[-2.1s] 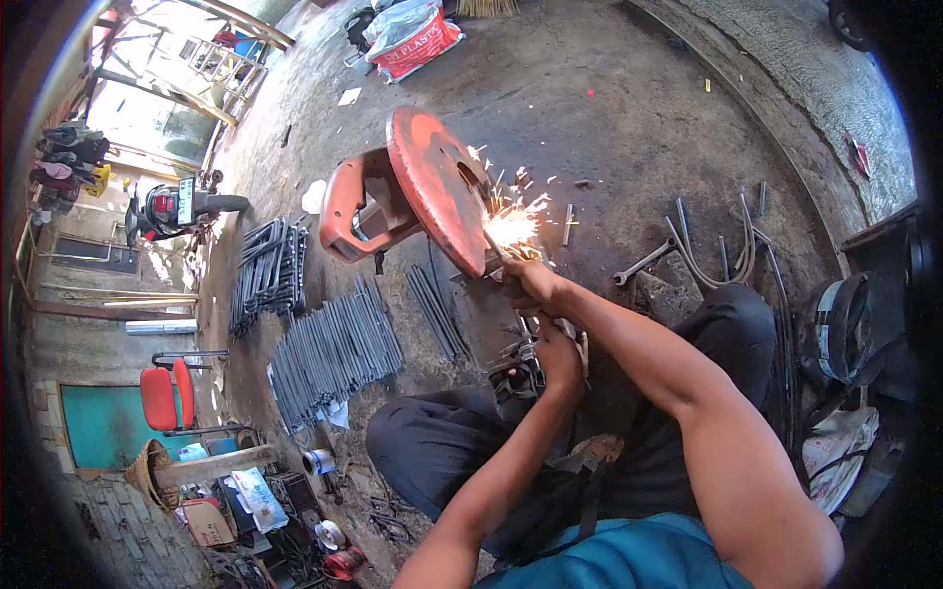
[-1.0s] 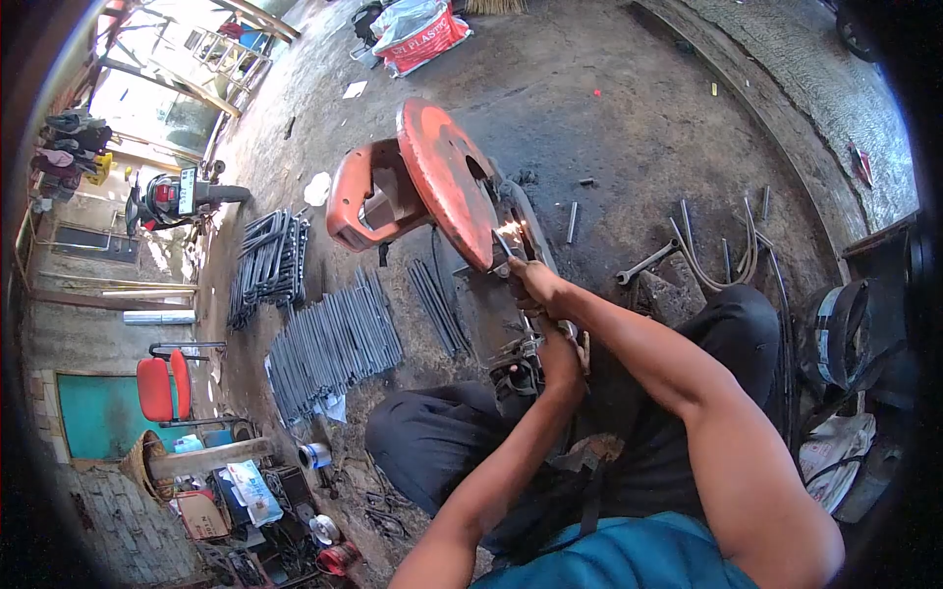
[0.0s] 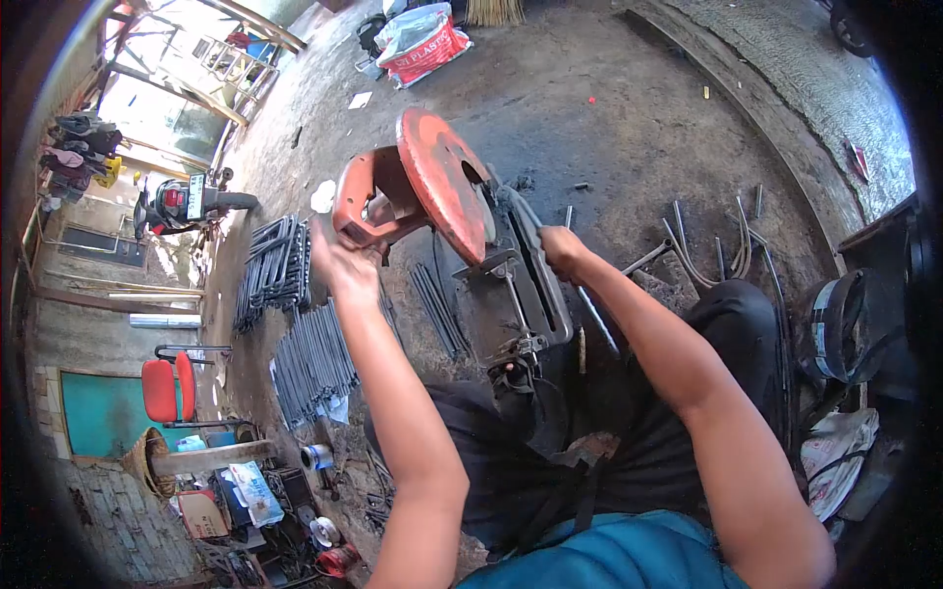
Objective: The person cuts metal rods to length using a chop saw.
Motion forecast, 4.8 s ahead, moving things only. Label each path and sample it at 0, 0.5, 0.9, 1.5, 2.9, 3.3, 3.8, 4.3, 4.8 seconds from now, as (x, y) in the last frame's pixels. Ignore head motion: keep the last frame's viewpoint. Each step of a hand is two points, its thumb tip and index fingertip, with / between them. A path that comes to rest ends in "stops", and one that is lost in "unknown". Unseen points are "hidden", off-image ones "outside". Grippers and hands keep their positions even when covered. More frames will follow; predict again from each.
dark metal rod: (576, 283) (560, 270) (553, 283) (543, 285) (543, 292) (534, 286) (542, 298) stops
left hand: (316, 228)/(347, 214) (339, 190)/(364, 179) (337, 191)/(359, 176) (340, 197)/(362, 181) (538, 299)/(552, 324) (535, 301)/(554, 319) (548, 311)/(559, 331) (550, 317)/(564, 328) (544, 311)/(561, 328)
right hand: (538, 236)/(547, 254) (537, 230)/(541, 259) (525, 248)/(535, 272) (514, 252)/(526, 274) (507, 257)/(519, 276) (509, 253)/(514, 278) (516, 270)/(523, 283) (510, 265)/(521, 285) (513, 278)/(523, 282)

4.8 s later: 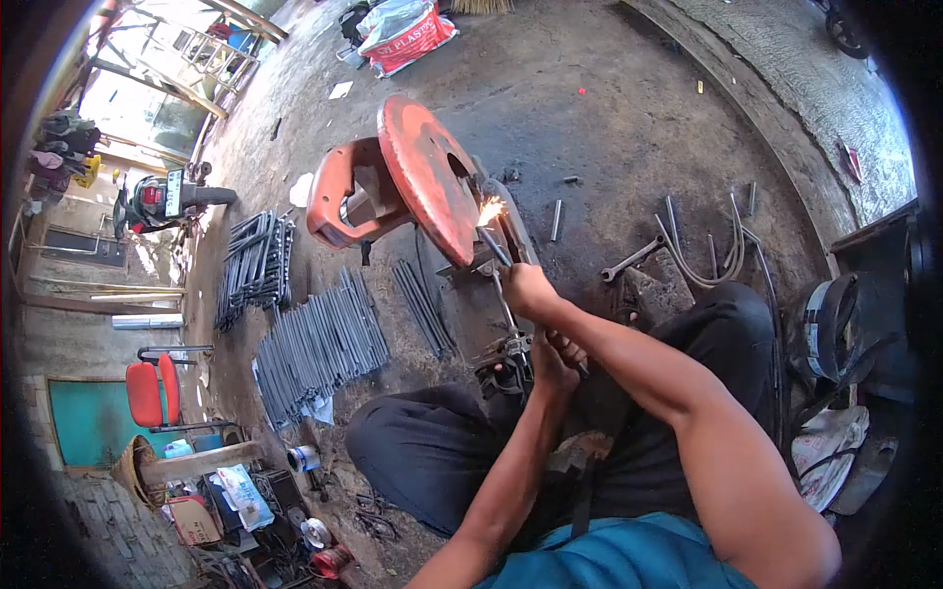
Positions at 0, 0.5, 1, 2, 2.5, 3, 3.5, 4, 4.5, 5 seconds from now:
dark metal rod: (532, 299) (554, 286) (531, 276) (525, 290) (527, 299) (525, 297) (524, 294) (553, 285) (538, 292) (531, 294)
left hand: (536, 315)/(556, 333) (540, 316)/(550, 330) (304, 187)/(327, 174) (531, 317)/(552, 333) (533, 316)/(550, 340) (538, 318)/(552, 342) (535, 323)/(556, 341) (270, 233)/(304, 212) (316, 184)/(347, 171) (559, 327)/(565, 299)
right hand: (503, 279)/(513, 283) (540, 244)/(540, 271) (517, 235)/(524, 265) (493, 263)/(499, 275) (501, 263)/(507, 276) (496, 257)/(498, 276) (492, 266)/(493, 283) (524, 247)/(540, 270) (508, 263)/(514, 272) (510, 274)/(516, 275)

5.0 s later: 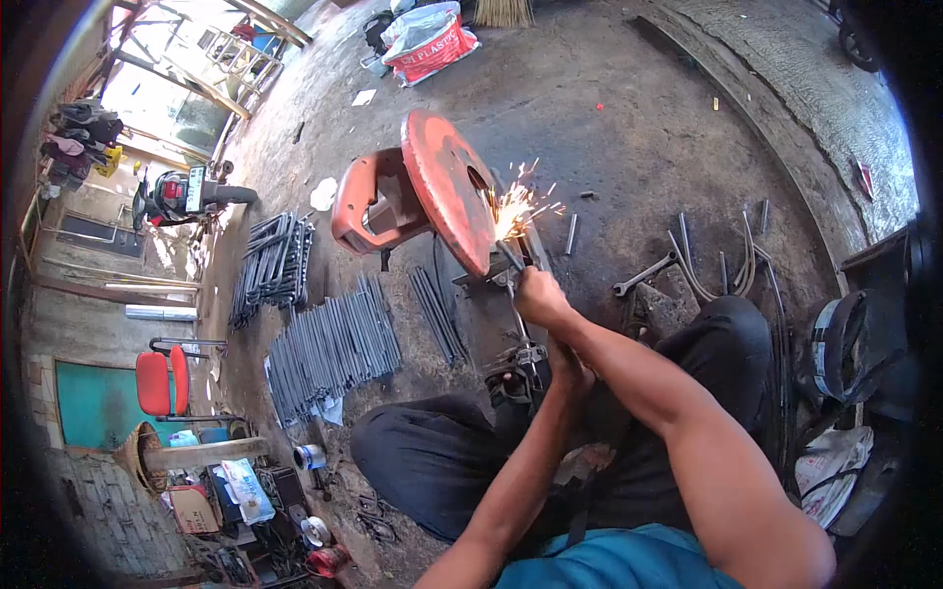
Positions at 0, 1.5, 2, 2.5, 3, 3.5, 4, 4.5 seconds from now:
left hand: (568, 337)/(575, 311) (327, 277)/(336, 265) (342, 187)/(358, 177) (535, 320)/(564, 323) (532, 332)/(557, 344) (550, 326)/(571, 342) (551, 330)/(568, 349) (560, 336)/(574, 343)
right hand: (523, 284)/(529, 286) (530, 264)/(535, 286) (526, 263)/(527, 289) (518, 263)/(518, 287) (512, 262)/(510, 282) (514, 263)/(517, 279) (513, 262)/(509, 279) (521, 269)/(522, 284)

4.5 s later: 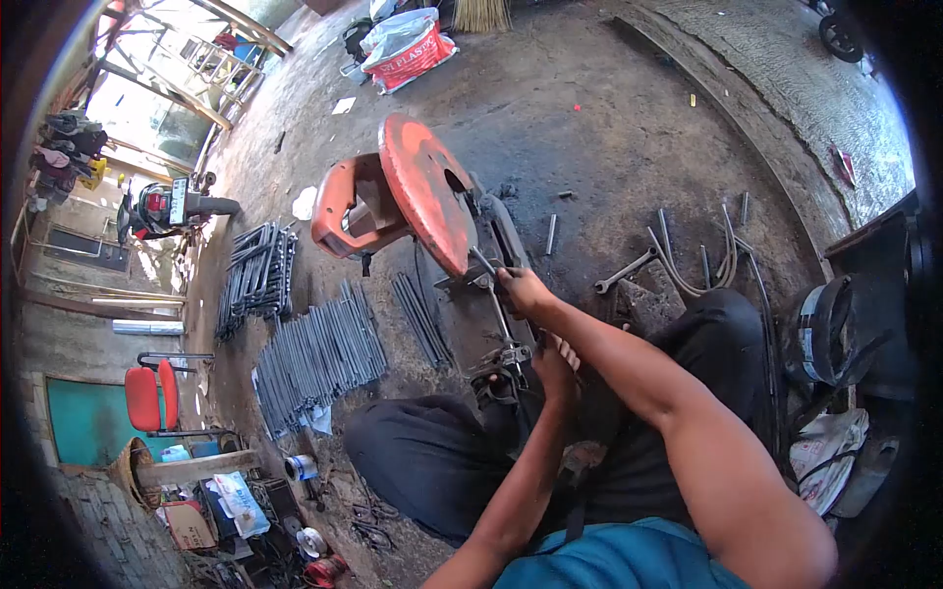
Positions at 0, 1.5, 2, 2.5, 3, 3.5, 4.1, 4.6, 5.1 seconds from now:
dark metal rod: (526, 309) (494, 264) (486, 257) (489, 236) (494, 231) (484, 245) (507, 192) (521, 186) (551, 190)
left hand: (543, 334)/(556, 341) (322, 190)/(339, 187) stops
right hand: (501, 270)/(502, 284) (501, 221)/(494, 261) (487, 202)/(484, 261) (490, 171)/(471, 217) (501, 164)/(479, 214) (474, 204)/(481, 199) (514, 204)/(510, 191) (527, 184)/(529, 184) (545, 177)/(532, 194)

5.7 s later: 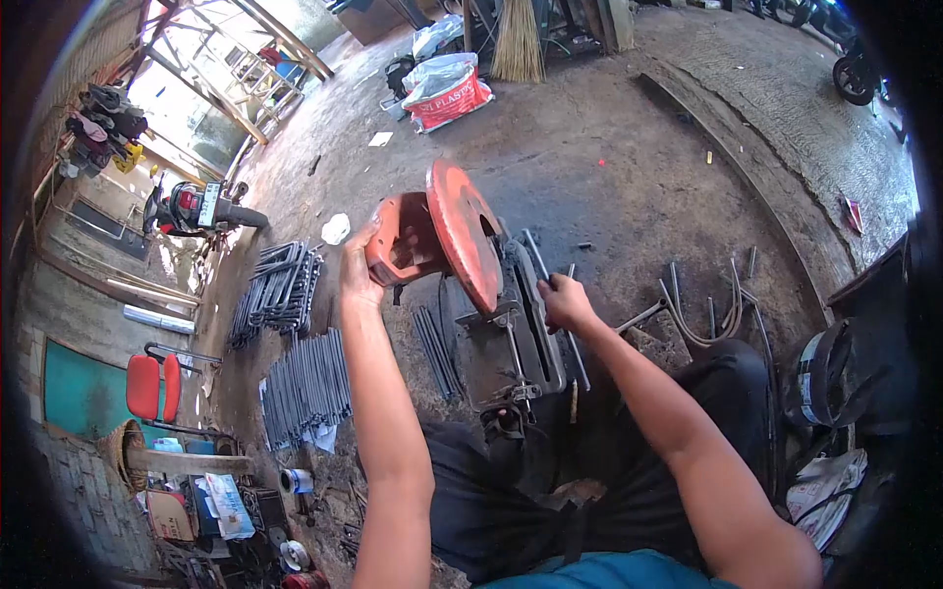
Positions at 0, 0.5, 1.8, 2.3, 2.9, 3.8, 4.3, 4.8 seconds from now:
dark metal rod: (560, 308) (545, 325) (553, 321) (550, 330) (555, 331) (557, 325) stops
left hand: (375, 223)/(392, 219) (507, 348)/(532, 348) (557, 324)/(581, 337) (553, 335)/(570, 342) (564, 337)/(578, 347) (452, 332)/(453, 329) (366, 219)/(392, 212) (568, 350)/(575, 339)
right hand: (542, 277)/(548, 287) (517, 299)/(524, 307) (519, 289)/(520, 310) (513, 291)/(511, 309) (520, 293)/(520, 314) (527, 283)/(526, 307) (527, 281)/(527, 295) (522, 291)/(526, 299)

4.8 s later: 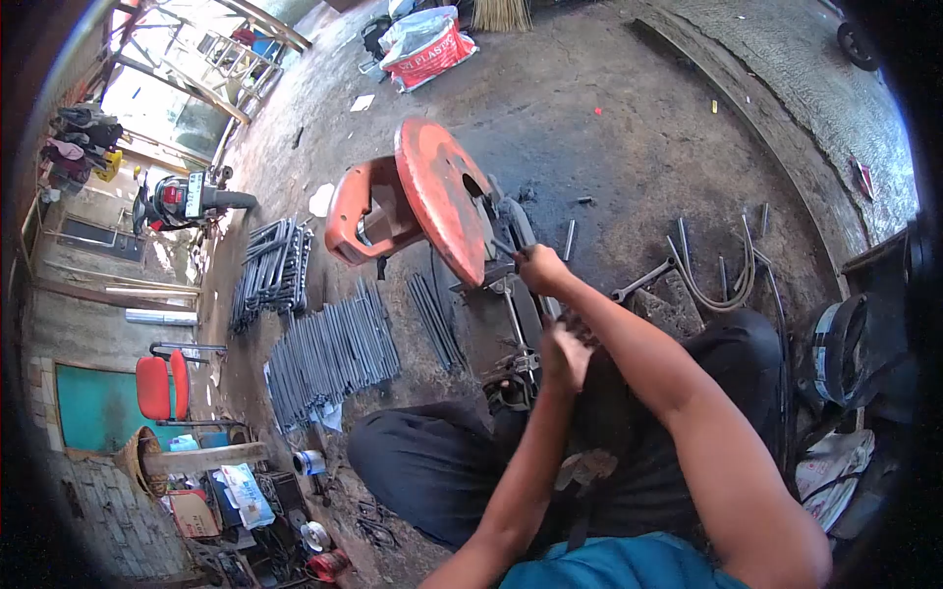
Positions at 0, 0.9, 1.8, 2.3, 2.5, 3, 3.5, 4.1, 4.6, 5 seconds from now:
left hand: (570, 323)/(577, 309) (562, 310)/(575, 326) (557, 310)/(572, 319) (542, 312)/(557, 320) (351, 291)/(364, 285) (333, 194)/(361, 192) (569, 309)/(582, 296) (576, 296)/(588, 293) (568, 310)/(583, 301) (570, 308)/(582, 302)
right hand: (516, 257)/(521, 265) (504, 265)/(503, 277) (508, 260)/(510, 278) (517, 256)/(521, 267) (528, 249)/(527, 264) (522, 249)/(519, 259) (524, 270)/(524, 264) stops

